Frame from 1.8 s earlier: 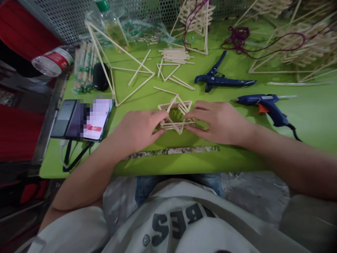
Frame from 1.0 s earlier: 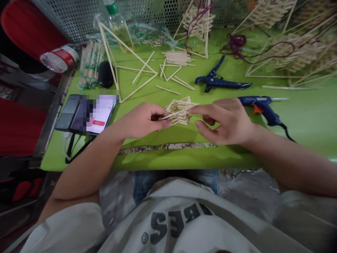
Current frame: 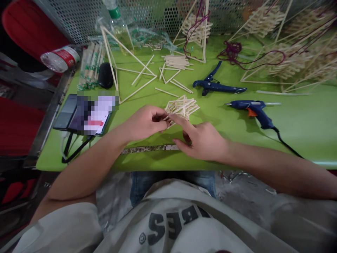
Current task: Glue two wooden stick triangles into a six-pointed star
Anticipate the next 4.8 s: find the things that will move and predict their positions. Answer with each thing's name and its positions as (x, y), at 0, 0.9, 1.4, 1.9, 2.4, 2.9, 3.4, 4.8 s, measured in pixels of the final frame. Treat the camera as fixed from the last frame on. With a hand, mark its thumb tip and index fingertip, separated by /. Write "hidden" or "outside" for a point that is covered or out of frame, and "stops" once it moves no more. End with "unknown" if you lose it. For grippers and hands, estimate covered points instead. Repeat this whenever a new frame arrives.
six-pointed wooden stick star: (182, 108) (179, 105) (180, 108) (180, 107) (180, 107) (180, 107) (173, 106) (166, 115)
left hand: (169, 126)/(168, 128) (167, 122)/(164, 126) (167, 122)/(164, 126) (167, 122)/(165, 125) (167, 123)/(164, 126) (168, 123)/(165, 126) (163, 124)/(156, 127) (156, 127)/(156, 131)

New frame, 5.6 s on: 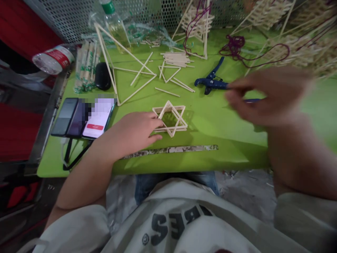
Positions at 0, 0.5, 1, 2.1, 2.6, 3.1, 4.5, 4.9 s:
blue hot glue gun: (254, 101) (256, 106) (277, 69) hidden (205, 117) (215, 104) (228, 84) (226, 84)
single short wooden stick: (167, 92) (167, 92) (167, 92) (167, 92) (167, 92) (167, 92) (167, 98) (172, 100)
left hand: (158, 135)/(159, 131) (158, 143)/(163, 127) (154, 116)/(160, 100) (164, 113)/(163, 118) (164, 113)/(162, 118) (157, 106)/(157, 108) (157, 103)/(156, 104) (163, 103)/(161, 105)
right hand: (225, 95)/(225, 94) (257, 115)/(264, 113) (254, 84)/(257, 90) unknown

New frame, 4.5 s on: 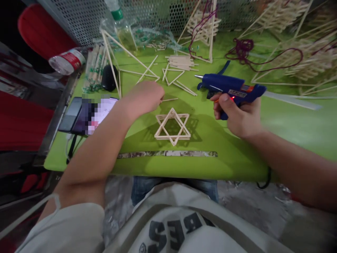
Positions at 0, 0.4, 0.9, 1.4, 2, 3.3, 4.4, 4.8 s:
blue hot glue gun: (231, 88) (229, 88) (226, 90) (226, 93) (225, 92) (221, 100) (204, 110) (200, 110)
single short wooden stick: (170, 99) (173, 102) (178, 111) (179, 113) (168, 99) (161, 97) stops
left hand: (159, 104)/(158, 105) (164, 104)/(162, 107) (166, 112)/(166, 115) (166, 113)/(168, 116) (158, 103)/(157, 106) (160, 108)/(160, 115) (166, 121)/(164, 123) (169, 121)/(164, 122)
right hand: (218, 95)/(214, 102) (216, 94)/(215, 103) (213, 100)/(213, 104) (211, 102)/(212, 105) (213, 102)/(212, 105) (203, 107)/(207, 115) (183, 118)/(188, 120) (185, 116)/(188, 118)

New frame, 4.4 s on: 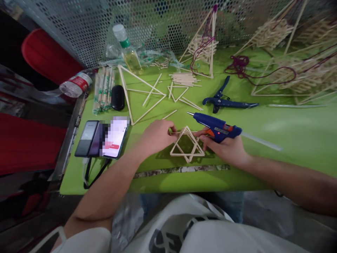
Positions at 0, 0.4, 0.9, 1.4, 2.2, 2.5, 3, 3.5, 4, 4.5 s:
blue hot glue gun: (215, 127) (209, 126) (249, 97) (262, 94) (259, 93) (252, 97) (250, 98) (246, 99) stops
single short wooden stick: (170, 115) (170, 115) (171, 113) (184, 115) (185, 109) (185, 108) hidden hidden hidden hidden
small bunch of short wooden sticks: (191, 104) (191, 104) (191, 104) (191, 104) hidden hidden (170, 95) (166, 96) (173, 99) (176, 101)
left hand: (177, 137)/(175, 138) (180, 137)/(175, 137) (168, 116)/(165, 116) (177, 110)/(178, 113) (168, 110)/(170, 115) (169, 111)/(173, 116) (170, 91)/(168, 92) (165, 92)/(169, 90) (171, 94)/(176, 92) (178, 96)/(179, 94)
right hand: (196, 136)/(199, 135) (196, 133)/(198, 133) (225, 105)/(230, 108) (234, 103)/(239, 105) (233, 103)/(238, 105) (227, 105)/(233, 107) (226, 105)/(232, 108) (222, 108)/(230, 110) (221, 109)/(228, 111) (221, 111)/(229, 112)

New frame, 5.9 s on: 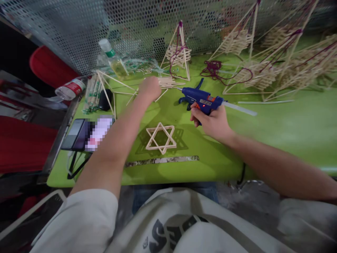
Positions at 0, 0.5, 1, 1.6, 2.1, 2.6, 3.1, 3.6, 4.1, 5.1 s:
blue hot glue gun: (202, 100) (199, 103) (199, 102) (209, 94) (215, 89) (207, 97) (203, 99) (201, 102) (198, 106) (308, 46)
small bunch of short wooden sticks: hidden (151, 100) (149, 100) (159, 75) (164, 69) (151, 98) (151, 103) (150, 109) (149, 110) (147, 111)
left hand: (159, 86)/(159, 86) (153, 97)/(154, 97) (154, 96)/(155, 98) (161, 79)/(162, 78) (165, 73)/(161, 76) (150, 102)/(150, 105) (148, 107)/(150, 107) (144, 111)/(146, 113) (143, 114)/(142, 117) (141, 115)/(141, 118)
right hand: (186, 109)/(193, 110) (183, 112)/(191, 112) (184, 112)/(191, 112) (189, 103)/(197, 104) (196, 96)/(202, 99) (188, 105)/(197, 107) (186, 106)/(195, 108) (185, 110)/(193, 111) (181, 114)/(189, 116) (268, 70)/(276, 65)

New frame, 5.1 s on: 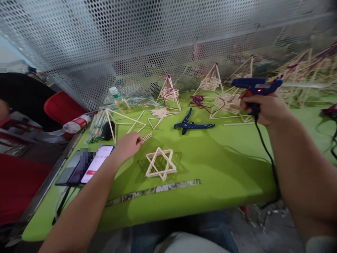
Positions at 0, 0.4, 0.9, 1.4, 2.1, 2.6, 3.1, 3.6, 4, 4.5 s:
six-pointed wooden stick star: (161, 163) (161, 163) (161, 163) (161, 163) (164, 160) (166, 157) (162, 162) (160, 153) stops
blue hot glue gun: (256, 86) (258, 87) (204, 121) (185, 130) (190, 131) (191, 130) (190, 132) (189, 133) (187, 135) (185, 136)
left hand: (141, 141)/(141, 144) (142, 141)/(142, 144) (146, 156)/(149, 149) (150, 160)/(151, 162) (150, 157)/(150, 163) (149, 155)/(150, 163) (151, 155)/(152, 162) (149, 151)/(149, 154) stops
right hand: (238, 101)/(242, 97) (240, 101)/(242, 98) (194, 127)/(197, 131) (177, 132)/(182, 139) (181, 133)/(184, 141) (184, 131)/(185, 140) unknown

